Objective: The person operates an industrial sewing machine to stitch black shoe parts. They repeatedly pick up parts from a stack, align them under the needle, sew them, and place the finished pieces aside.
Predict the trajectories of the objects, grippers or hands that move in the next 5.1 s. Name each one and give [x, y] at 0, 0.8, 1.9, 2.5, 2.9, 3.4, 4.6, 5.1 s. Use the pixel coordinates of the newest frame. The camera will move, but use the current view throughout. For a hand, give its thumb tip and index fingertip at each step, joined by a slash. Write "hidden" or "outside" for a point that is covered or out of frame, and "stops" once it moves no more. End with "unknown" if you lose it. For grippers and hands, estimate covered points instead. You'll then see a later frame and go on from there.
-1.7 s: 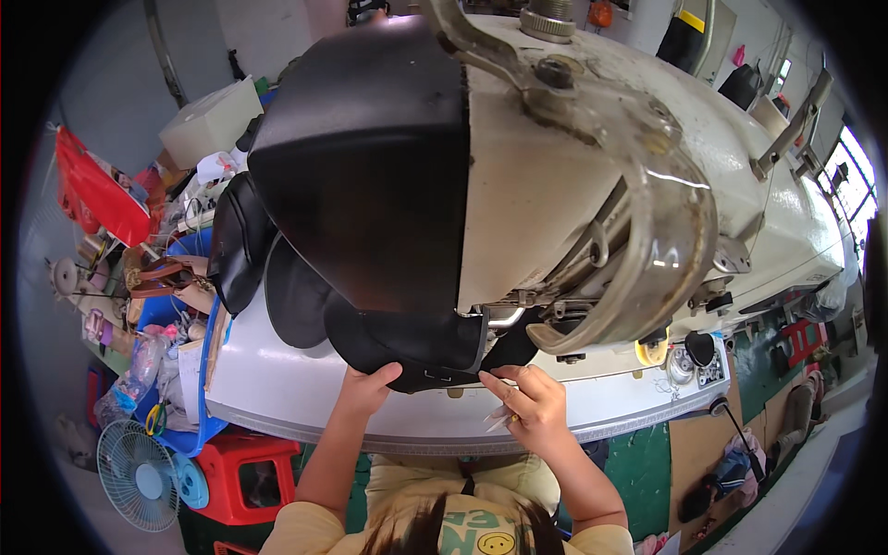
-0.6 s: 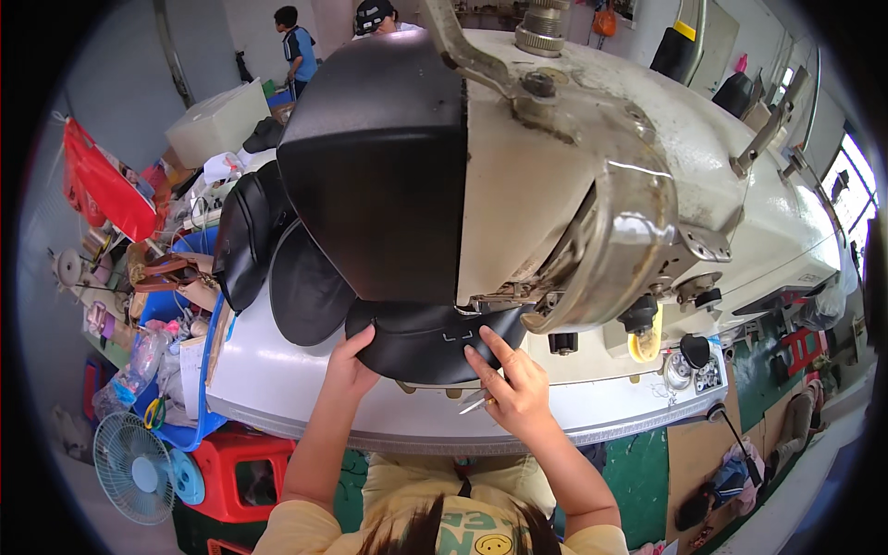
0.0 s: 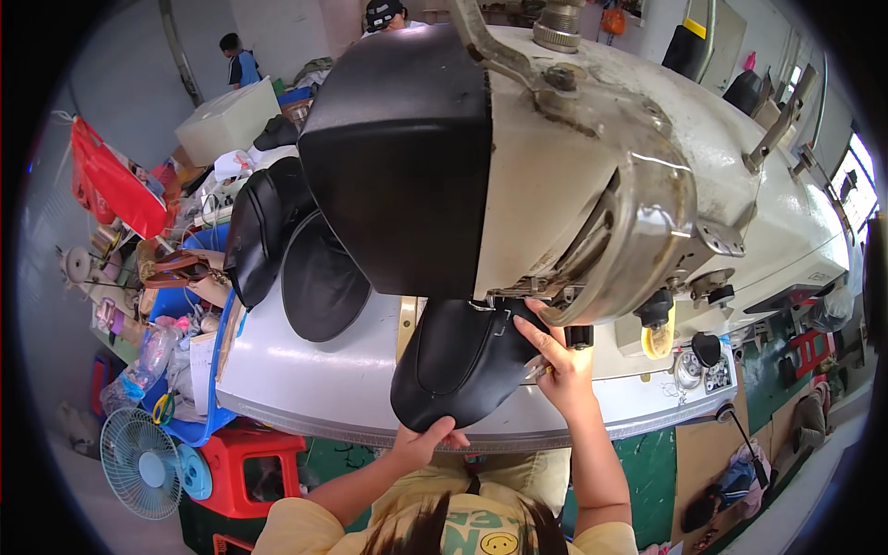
black leather shoe upper: [461, 361] [490, 351] [388, 339] [347, 340] [314, 311] [317, 291] stops
black leather shoe upper: [258, 243] [258, 243] [258, 243] [258, 243] [258, 243] [258, 243] [246, 244] [444, 368]
small metal thread snips: [536, 369] [556, 337] [431, 370] [436, 356] [474, 384] [467, 384] [465, 382] [507, 390]
left hand: [447, 419]/[457, 413] [514, 463]/[516, 458] [376, 371]/[369, 366] [317, 350]/[319, 335] [289, 309]/[291, 305] [256, 290]/[242, 288] [243, 290]/[234, 290] [425, 441]/[412, 436]
right hand: [551, 356]/[517, 322] [554, 342]/[536, 304] [424, 377]/[431, 359] [427, 358]/[436, 357] [466, 384]/[477, 384] [461, 392]/[473, 384] [459, 391]/[471, 381] [482, 394]/[480, 373]

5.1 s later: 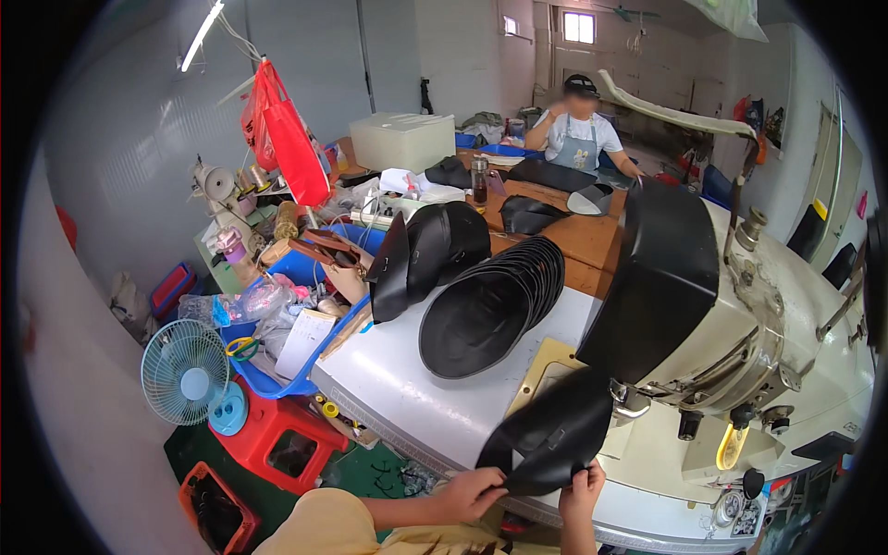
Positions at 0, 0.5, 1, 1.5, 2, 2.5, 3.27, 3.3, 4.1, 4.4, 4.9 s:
black leather shoe upper: [549, 436] [535, 455] [542, 447] [570, 448] [609, 449] [601, 437] [600, 434] [601, 434] [591, 415] [588, 415] [564, 413]
small metal thread snips: [588, 472] [590, 472] [546, 459] [575, 439] [653, 446] [648, 455] [639, 469] [639, 468] [608, 491] [594, 500] [584, 487]
left hand: [501, 489]/[494, 481] [511, 485]/[528, 476] [492, 456]/[501, 443] [534, 424]/[543, 414] [583, 413]/[597, 410] [590, 405]/[597, 403] [584, 404]/[592, 402] [583, 405]/[591, 403] [599, 416]/[608, 405] [538, 401]/[536, 383] [523, 404]/[533, 379]
right hand: [568, 468]/[572, 451] [554, 475]/[565, 451] [522, 462]/[519, 451] [558, 436]/[557, 436] [629, 429]/[631, 430] [629, 435]/[637, 429] [612, 444]/[637, 428] [607, 447]/[636, 427] [634, 441]/[636, 427] [605, 470]/[614, 452] [590, 476]/[595, 451]

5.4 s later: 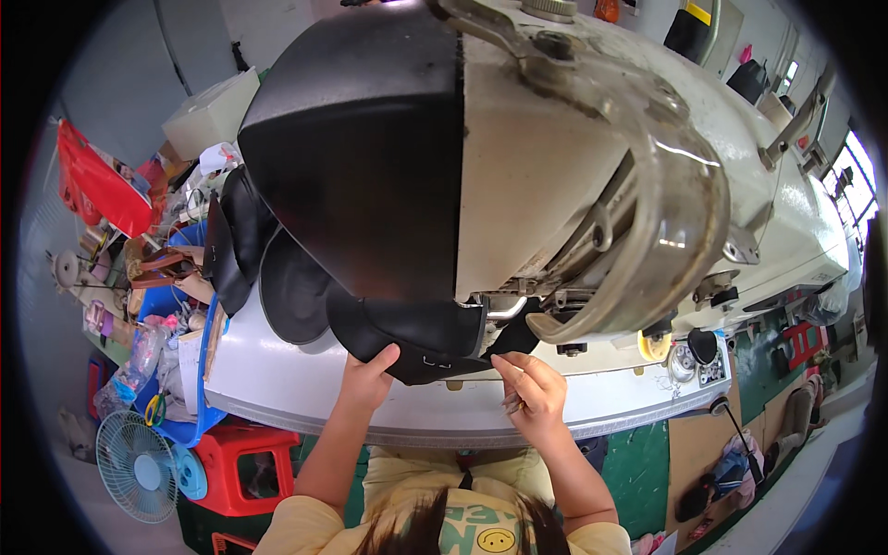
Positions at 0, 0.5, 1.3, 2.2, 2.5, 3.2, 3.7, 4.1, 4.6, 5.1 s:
black leather shoe upper: [423, 339] [420, 336] [436, 335] [452, 362] [453, 349] [467, 341] [488, 315] [420, 274] [394, 365] [411, 397]
small metal thread snips: [512, 404] [518, 381] [484, 391] [538, 358] [545, 333] [566, 356] [504, 373] [505, 365] [413, 407] [418, 405]
left hand: [395, 348]/[389, 313] [400, 342]/[393, 308] [359, 314]/[396, 305] [445, 420]/[449, 423] [451, 402]/[459, 412] [525, 395]/[514, 338] [449, 356]/[461, 317] [385, 262]/[383, 243] [341, 392]/[329, 374] [356, 374]/[359, 368]
right hand: [506, 390]/[497, 358] [510, 363]/[505, 331] [494, 370]/[477, 335] [534, 351]/[513, 329] [539, 327]/[525, 312] [555, 354]/[553, 333] [510, 382]/[511, 372] [505, 378]/[508, 373] [415, 412]/[418, 397] [410, 419]/[421, 389]

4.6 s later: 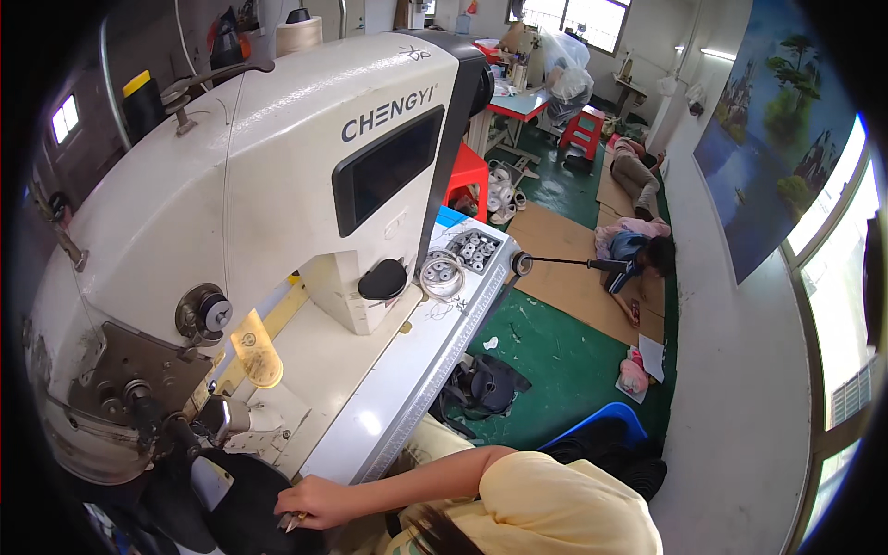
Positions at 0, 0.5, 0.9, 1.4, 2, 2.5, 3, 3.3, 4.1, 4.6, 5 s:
black leather shoe upper: [253, 506] [288, 514] [286, 511] [240, 523] [180, 515] stops
black leather shoe upper: [140, 537] [140, 537] [140, 537] [140, 537] [140, 537] [134, 537] [272, 491] [268, 485] [281, 510] stops
small metal thread snips: [291, 520] [298, 514] [293, 506] [302, 509] [315, 484] [314, 475] [319, 446] [319, 447] [306, 470] [306, 465] [306, 462]
left hand: [262, 551]/[250, 546] [255, 532]/[258, 525] [266, 535]/[268, 521] [217, 546]/[215, 537] [153, 540]/[157, 549] [160, 545]/[162, 554] [334, 526]/[329, 537] [358, 521]/[348, 532] [317, 542]/[299, 528] [317, 537]/[297, 523] [317, 537]/[297, 520]
right hand: [296, 522]/[285, 512] [304, 527]/[288, 502] [299, 513]/[296, 498] [302, 513]/[303, 500] [317, 490]/[314, 477] [315, 484]/[311, 471] [307, 465]/[299, 455] [313, 486]/[299, 460] [306, 509]/[297, 502] [306, 503]/[298, 496] [308, 499]/[299, 492]

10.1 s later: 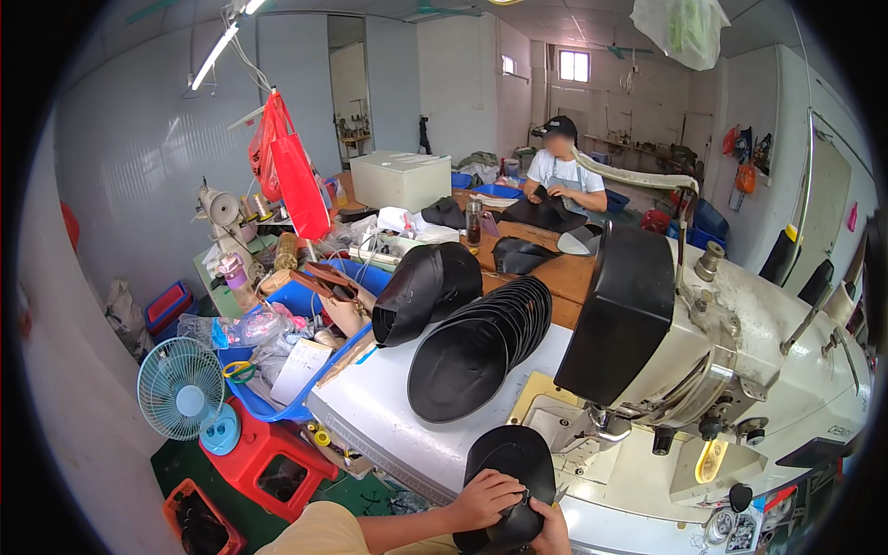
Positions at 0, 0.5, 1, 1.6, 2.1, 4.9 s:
black leather shoe upper: [508, 486] [509, 484] [517, 480] [554, 457] [581, 466] [583, 444]
small metal thread snips: [561, 495] [561, 494] [562, 486] [606, 476] [615, 489] [628, 501]
left hand: [503, 508]/[520, 496] [501, 507]/[519, 494] [500, 500]/[507, 487] [540, 444]/[555, 437] [576, 443]/[587, 437] [564, 406]/[578, 395]
right hand: [531, 500]/[522, 493] [529, 501]/[529, 486] [529, 492]/[529, 479] [575, 466]/[580, 472] [612, 463]/[625, 453] [627, 500]/[636, 495]

